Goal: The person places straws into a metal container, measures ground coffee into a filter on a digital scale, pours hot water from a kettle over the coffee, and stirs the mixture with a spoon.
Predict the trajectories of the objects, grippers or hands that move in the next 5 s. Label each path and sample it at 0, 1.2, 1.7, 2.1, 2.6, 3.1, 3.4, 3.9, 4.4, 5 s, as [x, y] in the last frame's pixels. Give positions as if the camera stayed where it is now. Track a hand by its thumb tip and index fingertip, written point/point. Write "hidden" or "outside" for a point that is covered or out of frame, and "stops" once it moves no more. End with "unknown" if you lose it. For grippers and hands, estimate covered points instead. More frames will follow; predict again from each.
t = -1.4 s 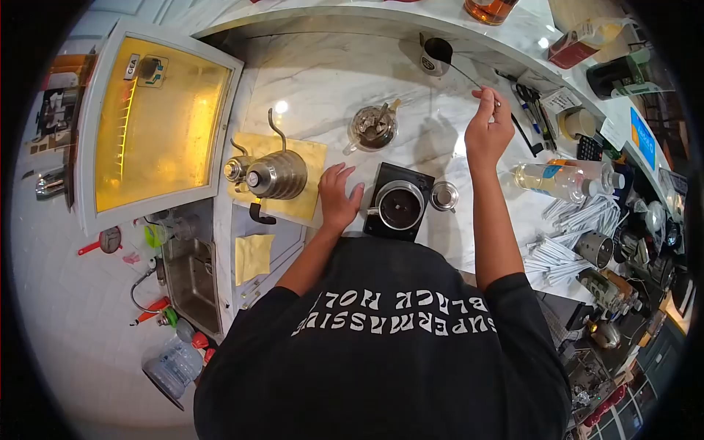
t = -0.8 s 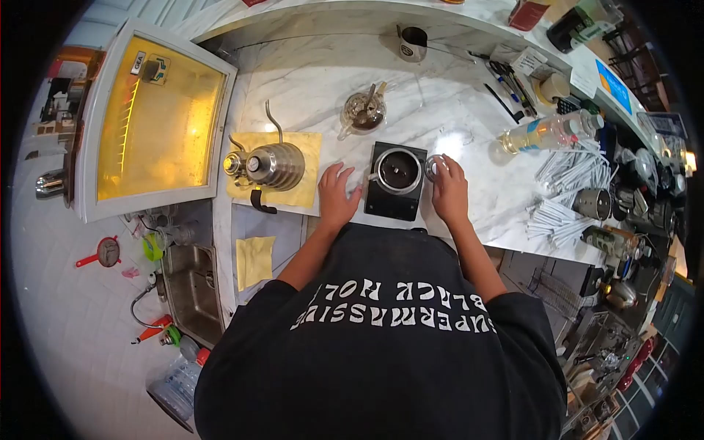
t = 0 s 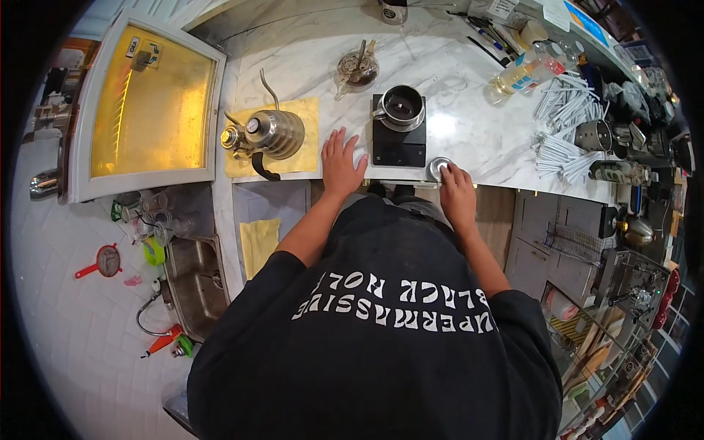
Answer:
round steel filter lid: [440, 168] [399, 101] stops
perforated steel straw container: [592, 135] [592, 135] [592, 135] [592, 135] [592, 135] [596, 135] [593, 133] [580, 129] [525, 127] [522, 125]
left hand: [364, 157]/[356, 137] [362, 162]/[354, 140] [360, 165]/[352, 146] [434, 213]/[432, 194] [483, 213]/[484, 200] [497, 180]/[497, 168] [493, 173]/[491, 163] [499, 162]/[498, 150] [481, 157]/[478, 146] [511, 171]/[509, 161]
right hand: [447, 183]/[446, 165] [402, 129]/[400, 96] [462, 173]/[474, 153] [510, 235]/[518, 222] [551, 203]/[555, 194] [593, 141]/[600, 139] [591, 139]/[593, 140] [582, 150]/[588, 146] [534, 149]/[537, 144] [558, 145]/[557, 140]

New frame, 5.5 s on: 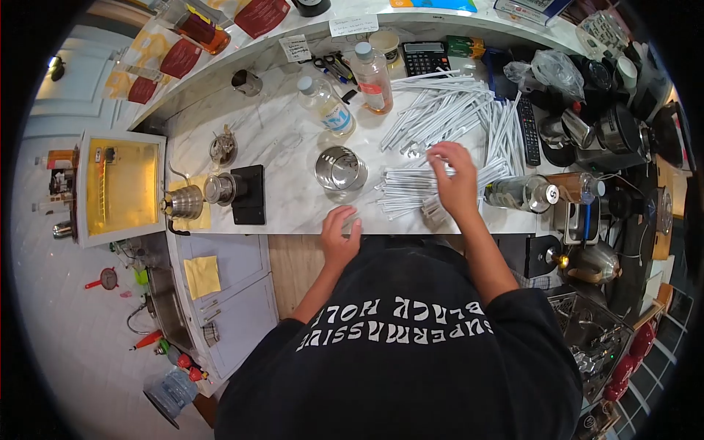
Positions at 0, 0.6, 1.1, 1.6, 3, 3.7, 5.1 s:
white paper-wrapped straw: [431, 161] [489, 165] [490, 164] [492, 169] [496, 173] [342, 147] [342, 147]
white paper-wrapped straw: hidden hidden hidden [438, 165] [425, 167] [315, 146] [334, 135]
left hand: [357, 222]/[354, 211] [421, 175]/[420, 173] [425, 176]/[425, 172] [425, 174]/[425, 169] [407, 185]/[400, 182] [314, 170]/[306, 157] [402, 180]/[398, 175]
right hand: [432, 159]/[431, 152] [496, 162]/[495, 155] [501, 161]/[501, 155] [503, 166]/[502, 159] [513, 165]/[521, 159] [345, 134]/[354, 116] [483, 168]/[485, 161]

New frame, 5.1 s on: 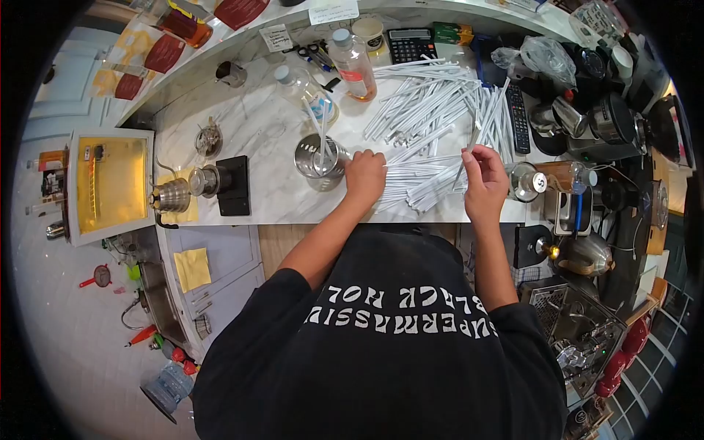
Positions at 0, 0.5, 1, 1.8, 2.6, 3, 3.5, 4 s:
white paper-wrapped straw: [466, 161] [440, 157] [318, 137] [328, 134] [324, 140] [313, 139] [319, 133] hidden
white paper-wrapped straw: [398, 165] [358, 188] [226, 190] [300, 133] [293, 133] [301, 137] [300, 128] hidden
left hand: [385, 168]/[381, 163] [345, 194]/[340, 192] [210, 189]/[203, 191] [303, 146]/[298, 138] [299, 128]/[297, 133] [302, 140]/[300, 130] [306, 134]/[304, 131] [316, 139]/[314, 136]
right hand: [466, 155]/[468, 147] [448, 145]/[452, 138] [325, 114]/[331, 104] [323, 125]/[336, 120] [330, 123]/[337, 118] [315, 133]/[324, 120] stops

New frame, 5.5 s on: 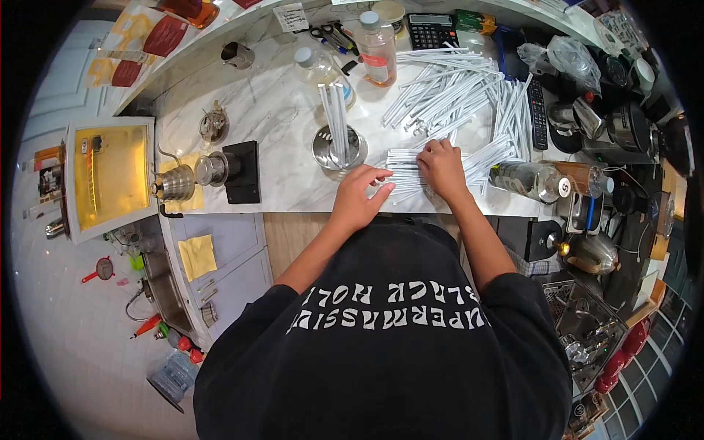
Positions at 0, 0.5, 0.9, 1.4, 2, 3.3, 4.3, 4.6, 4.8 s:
white paper-wrapped straw: hidden hidden hidden [420, 166] [404, 174] [267, 137] hidden hidden hidden
white paper-wrapped straw: hidden hidden hidden hidden [435, 171] [344, 124] hidden hidden hidden
left hand: [392, 187]/[390, 175] [399, 173]/[398, 163] [402, 170]/[401, 161] [402, 171]/[401, 165] [394, 181]/[387, 175] [265, 127]/[254, 125] [323, 127]/[320, 117] stops
right hand: [422, 163]/[422, 160] [445, 170]/[444, 161] [447, 182]/[443, 177] [447, 183]/[446, 178] [445, 181]/[443, 174] [354, 119]/[362, 114] [335, 118]/[343, 105] stops

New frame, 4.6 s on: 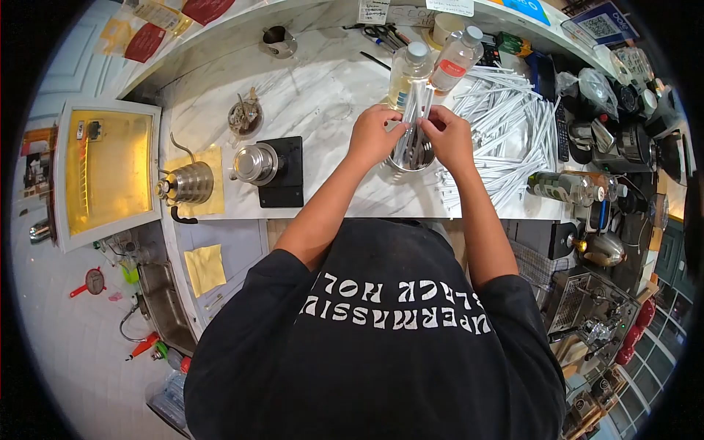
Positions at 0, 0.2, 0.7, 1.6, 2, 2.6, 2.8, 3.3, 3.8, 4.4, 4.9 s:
white paper-wrapped straw: hidden hidden hidden hidden hidden [475, 177] [445, 179] [365, 157] [408, 126] hidden hidden
white paper-wrapped straw: hidden hidden hidden hidden hidden [533, 160] [534, 150] [426, 122] hidden hidden hidden
left hand: [406, 127]/[400, 121] [407, 128]/[400, 121] [400, 133]/[393, 118] [464, 174]/[462, 164] [463, 170]/[461, 164] [470, 179]/[462, 174] [432, 186]/[423, 181] [353, 153]/[342, 143] [402, 128]/[388, 105] [407, 130]/[399, 122] [379, 181]/[371, 166]
right hand: [420, 121]/[424, 111] [418, 122]/[422, 112] [454, 136]/[459, 123] [496, 190]/[495, 186] [498, 185]/[499, 179] [547, 155]/[548, 150] [557, 134]/[555, 128] [443, 116]/[444, 107] [447, 135]/[450, 130] [422, 119]/[425, 109] [440, 172]/[441, 162]

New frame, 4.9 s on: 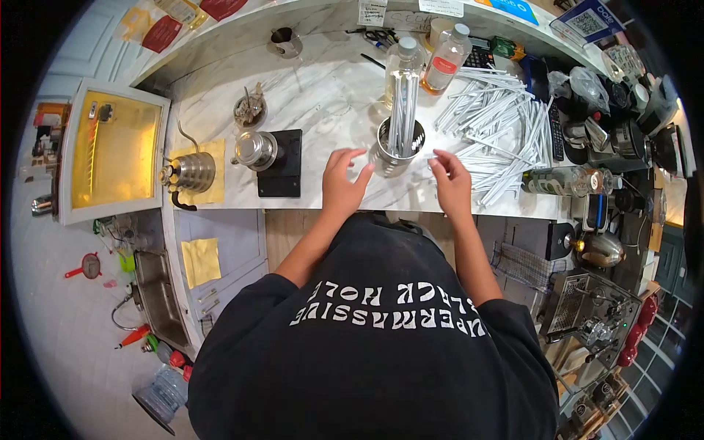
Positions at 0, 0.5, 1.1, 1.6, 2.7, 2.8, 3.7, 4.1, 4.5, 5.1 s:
round steel filter lid: [252, 148] [252, 148] [254, 147] [262, 138] [325, 159] [325, 159] [324, 159] [317, 160] stops
left hand: [372, 167]/[365, 152] [360, 226]/[356, 217] [239, 195]/[236, 187] [229, 177]/[226, 167] [235, 158]/[239, 162] [232, 158]/[237, 161] stops
right hand: [432, 161]/[433, 153] [405, 206]/[404, 197] [249, 169]/[241, 137] [239, 160]/[236, 128] [305, 173]/[318, 138] [306, 174]/[321, 139] [310, 162]/[335, 138] [301, 160]/[318, 135] [299, 162]/[310, 137] [301, 158]/[306, 132]

